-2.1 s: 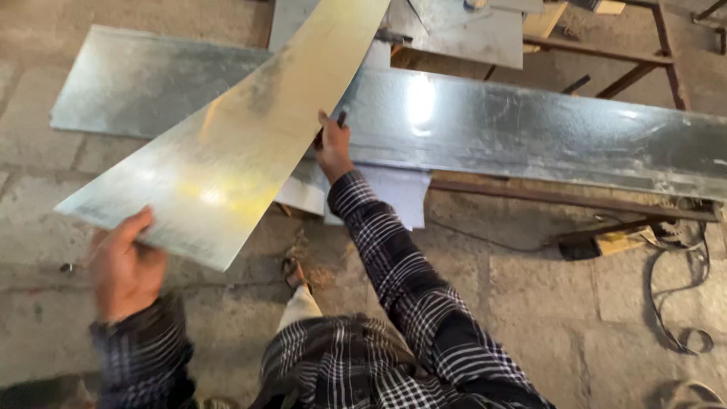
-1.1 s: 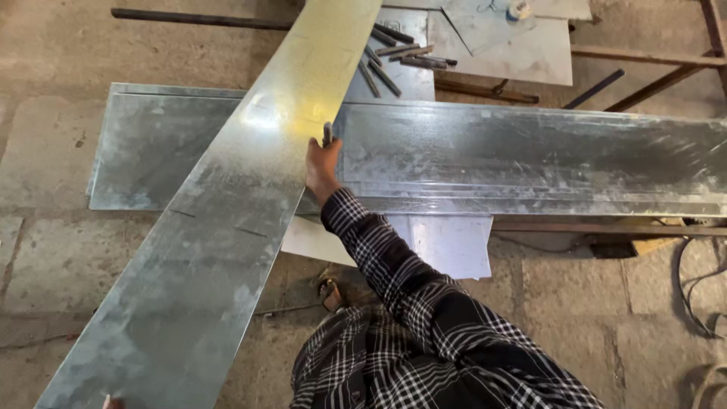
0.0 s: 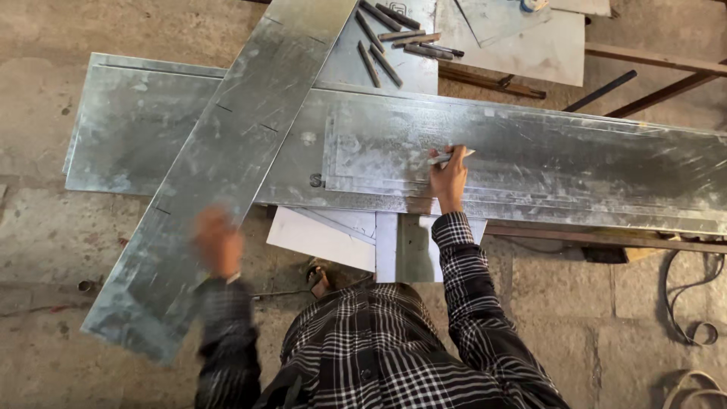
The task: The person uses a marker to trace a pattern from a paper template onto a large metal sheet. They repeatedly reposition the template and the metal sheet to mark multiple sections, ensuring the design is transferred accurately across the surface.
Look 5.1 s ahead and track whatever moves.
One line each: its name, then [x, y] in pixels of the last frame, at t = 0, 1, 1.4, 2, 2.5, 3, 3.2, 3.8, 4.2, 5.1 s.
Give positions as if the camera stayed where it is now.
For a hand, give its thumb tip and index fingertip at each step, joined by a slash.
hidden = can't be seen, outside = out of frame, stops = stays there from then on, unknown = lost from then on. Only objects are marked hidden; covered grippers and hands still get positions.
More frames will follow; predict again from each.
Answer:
long plain metal strip: [528, 162] [530, 171] [562, 184] [552, 196] [527, 202] [525, 195] [533, 196] [484, 197] stops
pale rectangular template: [426, 247] [426, 247] [426, 247] [426, 247] [426, 247] [426, 247] [426, 247] [429, 259] [491, 284] [309, 177]
gray marker pen: [450, 157] [424, 146] [432, 197] [521, 235] [473, 238] [442, 232] [453, 229] [489, 274] [589, 330] [407, 231]
small orange pointed tool: hidden hidden [339, 255] [381, 252] [326, 243] [297, 231] [296, 236] hidden hidden [167, 266]
left hand: [224, 214]/[221, 208] [313, 205]/[289, 195] [334, 235]/[336, 239] [374, 240]/[373, 245] [317, 234]/[321, 234] [288, 221]/[290, 228] [296, 223]/[292, 231] [369, 263]/[359, 257] [362, 258]/[355, 252] [228, 265]/[211, 228]
right hand: [433, 150]/[449, 150] [403, 149]/[438, 125] [415, 204]/[441, 168] [515, 244]/[522, 232] [479, 235]/[479, 224] [442, 239]/[442, 221] [449, 229]/[451, 217] [475, 268]/[499, 268] [558, 315]/[581, 314] [387, 225]/[404, 225]

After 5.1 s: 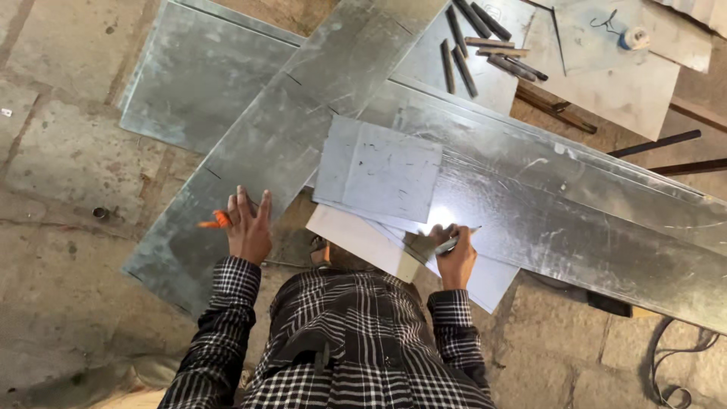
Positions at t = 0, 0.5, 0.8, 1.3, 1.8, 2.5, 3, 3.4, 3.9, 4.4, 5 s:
pale rectangular template: [378, 168] [378, 168] [389, 164] [393, 176] stops
gray marker pen: [454, 241] [442, 224] [440, 226] [445, 234] [450, 232] [451, 233] [452, 233] [453, 231] [472, 227] [476, 183] [470, 193]
small orange pointed tool: [217, 220] [237, 189] [307, 179] [291, 200] hidden hidden hidden hidden [286, 191] [370, 182] [370, 185]
left hand: [272, 232]/[265, 193] [297, 209]/[282, 172] [354, 229]/[348, 179] [339, 214]/[327, 191] [334, 201]/[324, 197] [336, 204]/[327, 205] [336, 204]/[327, 200] [334, 204]/[327, 200] [346, 208]/[325, 187] [408, 214]/[423, 181] [405, 210]/[423, 183]
right hand: [436, 230]/[453, 234] [414, 237]/[439, 210] [427, 236]/[435, 213] [441, 232]/[440, 220] [435, 234]/[445, 220] [443, 236]/[448, 212] [438, 236]/[447, 223] [440, 235]/[445, 216] [455, 223]/[465, 209] [465, 177]/[469, 174] [458, 191]/[464, 188]

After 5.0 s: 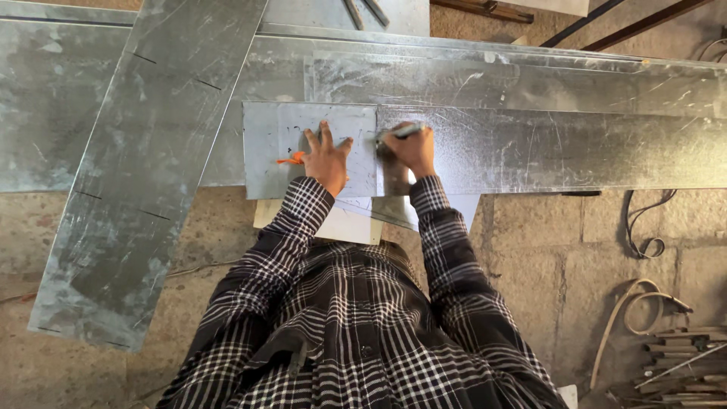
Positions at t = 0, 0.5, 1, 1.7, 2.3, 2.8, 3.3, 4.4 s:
gray marker pen: [401, 133] [394, 124] [403, 175] [401, 177] [408, 150] [396, 119] [401, 141] [399, 177]
left hand: [341, 172]/[349, 137] [341, 174]/[347, 138] [337, 171]/[347, 136] [333, 160]/[345, 132] [335, 165]/[344, 132] [334, 167]/[344, 135] [332, 159]/[344, 134] [332, 156]/[344, 130]
right hand: [388, 134]/[394, 129] [384, 122]/[387, 114] [392, 171]/[392, 162] [389, 175]/[391, 166] [395, 149]/[396, 145] [383, 114]/[387, 115] [390, 138]/[392, 132] [386, 172]/[388, 164]

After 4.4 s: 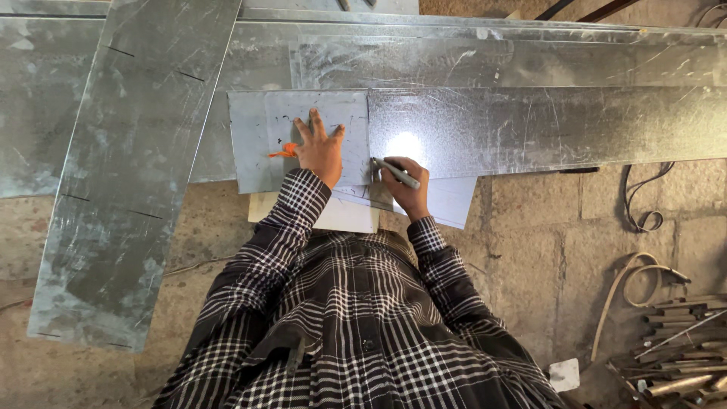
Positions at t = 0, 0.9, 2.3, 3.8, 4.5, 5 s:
pale rectangular template: [300, 140] [300, 140] [300, 140] [329, 143] [333, 140] [332, 137]
gray marker pen: [396, 173] [401, 139] [399, 164] [406, 167] [417, 163] [417, 157]
small orange pointed tool: [284, 151] [287, 150] [288, 148] [239, 159] stops
left hand: [329, 153]/[341, 127] [331, 148]/[342, 125] [333, 148]/[344, 124] [304, 191]/[289, 139] [294, 190]/[277, 145] [294, 191]/[278, 150]
right hand: [383, 169]/[385, 160] [389, 137]/[391, 130] [389, 158]/[391, 152] [395, 187]/[395, 162] [397, 180]/[404, 158] [399, 181]/[404, 155]

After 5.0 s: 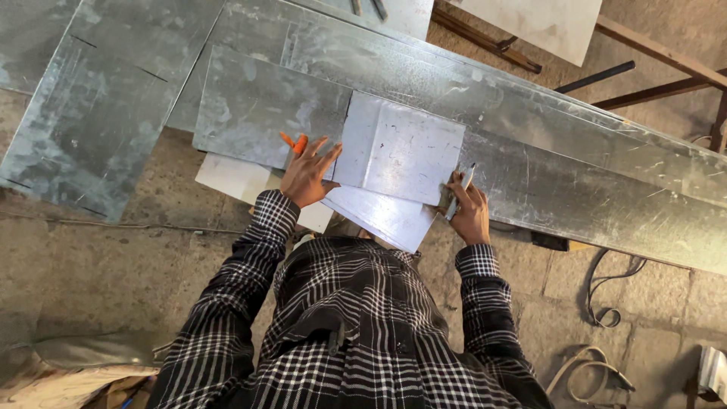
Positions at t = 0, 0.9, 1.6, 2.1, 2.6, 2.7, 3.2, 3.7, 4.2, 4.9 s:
gray marker pen: [460, 191] [459, 192] [458, 199] [462, 197] [464, 150] [465, 150] [461, 145] [460, 146] [467, 152] [460, 151]
small orange pointed tool: [295, 143] [294, 140] [292, 141] [294, 140] [353, 148] stops
left hand: [338, 188]/[340, 145] [330, 181]/[340, 142] [330, 180]/[336, 138] [334, 185]/[343, 140] [395, 190]/[407, 155] stops
right hand: [436, 207]/[449, 185] [437, 207]/[447, 185] [441, 210]/[448, 186] [444, 212]/[452, 188] [464, 140]/[462, 140] [461, 141]/[461, 140] [453, 140]/[456, 137] [450, 142]/[457, 137] [457, 141]/[456, 139] [445, 148]/[451, 145]

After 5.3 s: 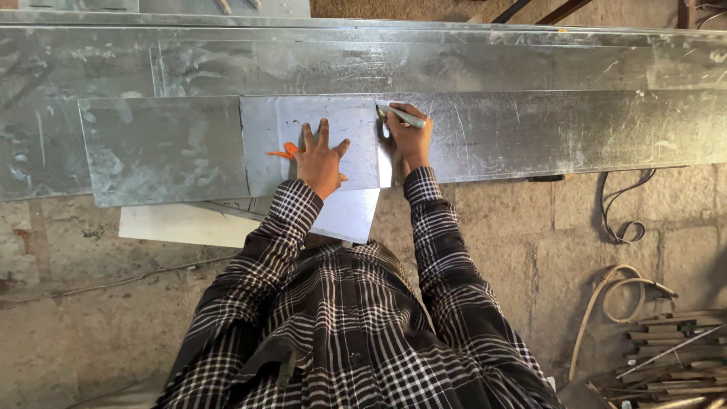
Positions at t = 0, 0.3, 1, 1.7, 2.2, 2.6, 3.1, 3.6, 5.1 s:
gray marker pen: [402, 116] [403, 120] [403, 129] [399, 178] [400, 178] [402, 185] [400, 177] [401, 177] [399, 119]
right hand: [391, 111]/[392, 106] [389, 119]/[391, 113] [387, 127]/[390, 126] [389, 172]/[392, 164] [389, 172]/[393, 165] [387, 180]/[389, 177] [388, 171]/[392, 171] [390, 171]/[393, 163] [391, 115]/[392, 111]

